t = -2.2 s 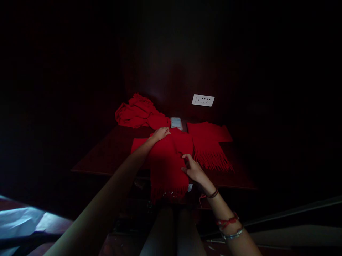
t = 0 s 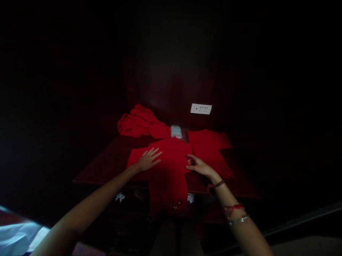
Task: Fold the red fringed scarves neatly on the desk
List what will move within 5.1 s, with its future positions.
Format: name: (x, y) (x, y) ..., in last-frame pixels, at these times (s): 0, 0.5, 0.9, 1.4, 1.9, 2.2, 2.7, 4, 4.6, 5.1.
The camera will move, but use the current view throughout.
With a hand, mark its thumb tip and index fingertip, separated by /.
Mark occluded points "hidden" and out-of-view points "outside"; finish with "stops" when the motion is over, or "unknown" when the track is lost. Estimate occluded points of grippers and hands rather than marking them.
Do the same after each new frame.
left hand: (160, 160)/(162, 152) (140, 157)/(141, 155) (143, 162)/(144, 153) (143, 174)/(149, 166) (124, 181)/(136, 175) (148, 159)/(151, 152) (149, 163)/(148, 151) (149, 159)/(142, 152) (148, 159)/(139, 152) (148, 158)/(140, 149)
right hand: (186, 162)/(185, 156) (187, 161)/(184, 157) (178, 161)/(177, 153) (181, 155)/(181, 149) (177, 166)/(178, 157) (170, 162)/(171, 153) (165, 163)/(168, 152) (166, 153)/(161, 142) (156, 153)/(146, 147) unknown

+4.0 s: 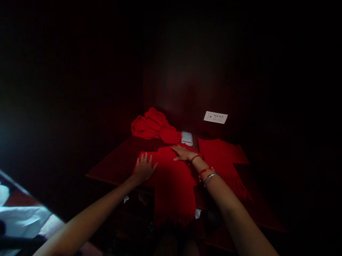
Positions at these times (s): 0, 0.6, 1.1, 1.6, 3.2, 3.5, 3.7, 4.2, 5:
red fringed scarf: (172, 175) (172, 176) (172, 175) (176, 171) (170, 171) (171, 171) (171, 171) (202, 149) (218, 163)
right hand: (174, 160)/(171, 148) (164, 158)/(156, 151) unknown

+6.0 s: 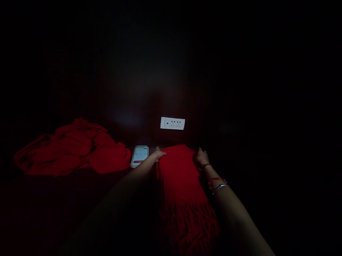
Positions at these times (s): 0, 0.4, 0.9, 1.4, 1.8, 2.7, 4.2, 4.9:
left hand: (166, 153)/(161, 148) (174, 154)/(172, 150) (170, 159)/(164, 151) (167, 155)/(163, 149) (171, 158)/(171, 156) unknown
right hand: (195, 155)/(198, 148) (177, 154)/(178, 150) (198, 160)/(200, 155) (202, 158)/(203, 148) (202, 161)/(204, 149) (201, 161)/(199, 157) (194, 168)/(195, 162) (201, 165)/(199, 162)

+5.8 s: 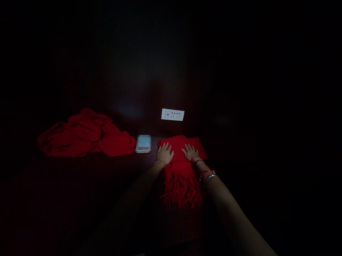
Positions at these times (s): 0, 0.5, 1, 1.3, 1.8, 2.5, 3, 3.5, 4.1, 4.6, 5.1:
left hand: (174, 152)/(171, 146) (178, 165)/(169, 157) (177, 176)/(179, 175) (177, 174)/(180, 173) (175, 166)/(177, 167) (178, 172)/(185, 170) (177, 173)/(184, 171) (177, 175)/(183, 173) (190, 176)/(195, 172) (188, 174)/(193, 169) (187, 171)/(192, 168)
right hand: (182, 150)/(185, 145) (197, 172)/(202, 163) (203, 176)/(201, 165) (206, 173)/(201, 167) (195, 181)/(194, 179) (184, 197)/(183, 192) (188, 234)/(189, 234) (194, 208)/(192, 207) (203, 199)/(197, 200) (193, 191)/(189, 189) (194, 202)/(193, 203)

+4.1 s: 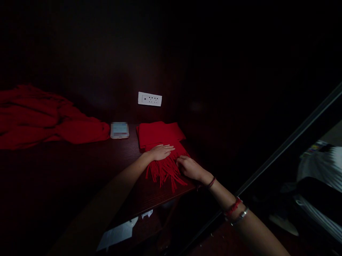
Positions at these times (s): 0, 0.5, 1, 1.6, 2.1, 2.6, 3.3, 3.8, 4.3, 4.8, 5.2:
right hand: (183, 167)/(178, 169) (175, 162)/(171, 160) (176, 167)/(176, 170) (187, 165)/(187, 171) (191, 174)/(192, 178) (187, 164)/(187, 166) (182, 174)/(181, 175) (173, 180)/(171, 176) (156, 173)/(153, 168) (136, 164)/(139, 165) (104, 156)/(107, 156)

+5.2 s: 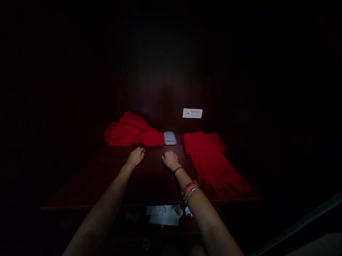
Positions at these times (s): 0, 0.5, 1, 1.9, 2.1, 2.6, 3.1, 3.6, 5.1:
red fringed scarf: (133, 125) (133, 125) (133, 125) (134, 123) (133, 122) (148, 111) (170, 147) (166, 148) (166, 149)
left hand: (143, 152)/(145, 152) (136, 152)/(131, 151) (127, 150)/(124, 149) (120, 142)/(111, 137) (119, 142)/(110, 137) (121, 139)/(110, 133) (144, 142)/(141, 132) (140, 142)/(135, 133) (153, 146)/(153, 142)
right hand: (163, 156)/(164, 156) (166, 156)/(164, 156) (166, 152)/(165, 153) (137, 125)/(140, 122) (137, 123)/(137, 123) (162, 95)/(163, 95) (187, 137)/(187, 139) (157, 143)/(162, 141) (164, 135)/(163, 139)

